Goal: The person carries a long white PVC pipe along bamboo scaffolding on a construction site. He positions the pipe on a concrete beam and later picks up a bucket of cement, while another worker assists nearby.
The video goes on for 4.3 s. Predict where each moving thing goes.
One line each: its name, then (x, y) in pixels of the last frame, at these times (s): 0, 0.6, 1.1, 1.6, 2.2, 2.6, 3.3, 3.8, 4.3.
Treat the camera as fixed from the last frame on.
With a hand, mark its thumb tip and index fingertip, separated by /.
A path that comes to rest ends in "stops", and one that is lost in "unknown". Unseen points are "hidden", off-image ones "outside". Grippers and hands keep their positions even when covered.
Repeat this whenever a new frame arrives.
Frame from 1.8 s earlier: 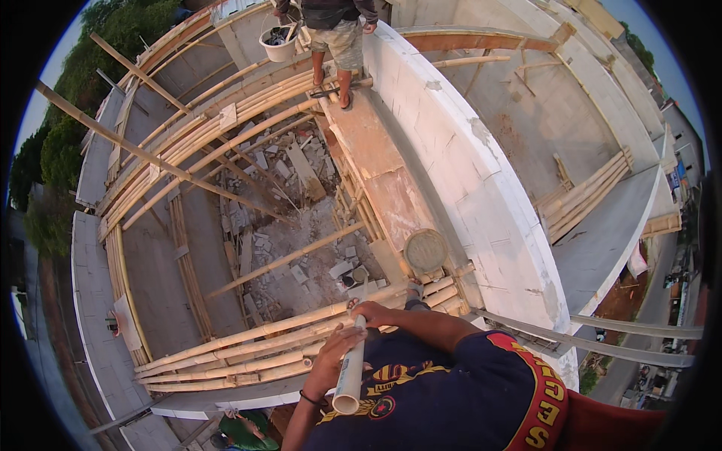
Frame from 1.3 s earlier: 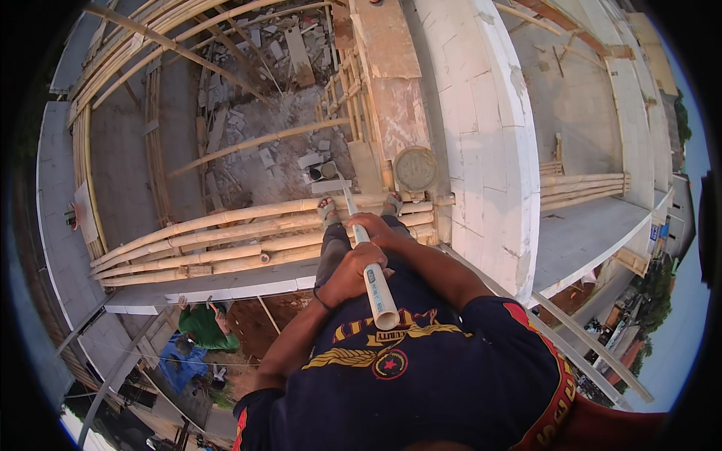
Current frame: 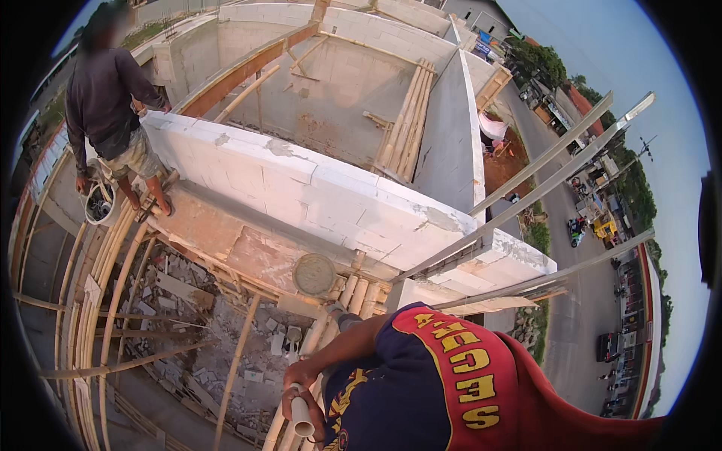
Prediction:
long white PVC pipe: (299, 406) (265, 405) (243, 402) (288, 392) (271, 434) (266, 377) (258, 405) (271, 387) (158, 360)
left hand: (299, 389)/(294, 392) (264, 401)/(261, 403) (305, 323)/(299, 324) (287, 363)/(283, 364) unknown
right hand: (304, 398)/(295, 392) (282, 415)/(268, 403) (253, 423)/(250, 411) outside (275, 421)/(265, 409) outside (265, 401)/(257, 391) unknown

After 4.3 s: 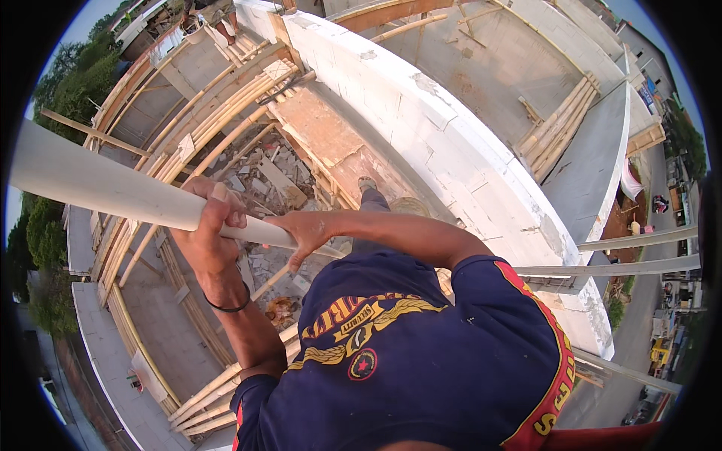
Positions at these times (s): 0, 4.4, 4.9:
long white PVC pipe: (186, 211) (145, 131) outside
right hand: (291, 270)/(264, 237) (238, 80)/(243, 71) outside

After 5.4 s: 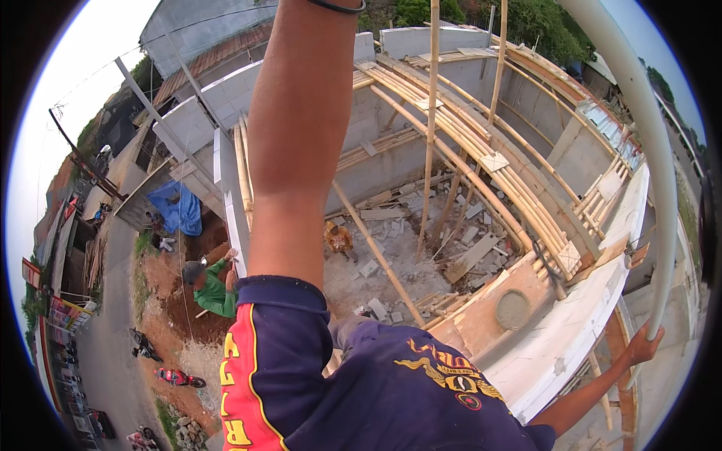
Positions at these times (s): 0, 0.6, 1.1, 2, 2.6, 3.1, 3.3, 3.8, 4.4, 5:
long white PVC pipe: (643, 107) (370, 216) (375, 239) (401, 290) (415, 287) (413, 275) stops
round bucket of cement: hidden hidden hidden (378, 380) (378, 380) (378, 380) (378, 381) (383, 359) (431, 320) (489, 365)
left hand: outside (350, 182)/(344, 187) (370, 221)/(364, 224) (355, 266)/(351, 263) (322, 353)/(322, 338) (327, 354)/(324, 340) (326, 352)/(323, 338) (328, 346)/(325, 333) (334, 332)/(330, 328) (353, 302)/(348, 306)
right hand: (651, 322)/(657, 325) (546, 391)/(550, 393) (415, 306)/(428, 305) (417, 360)/(421, 359) (433, 332)/(434, 332) (361, 403)/(364, 414) (370, 398)/(364, 398) (379, 366)/(372, 367) (429, 321)/(423, 327) (499, 352)/(491, 358)

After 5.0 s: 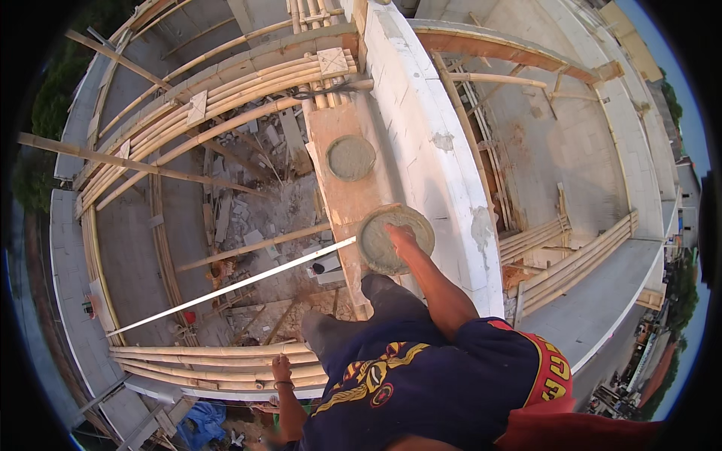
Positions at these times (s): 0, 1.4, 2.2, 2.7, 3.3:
round bucket of cement: (395, 239) (378, 27) outside outside outside
left hand: (283, 353)/(287, 358) (232, 275)/(225, 278) (214, 84)/(218, 92) (306, 1)/(312, 10) outside
right hand: (385, 223)/(388, 231) outside/(393, 8) outside outside outside

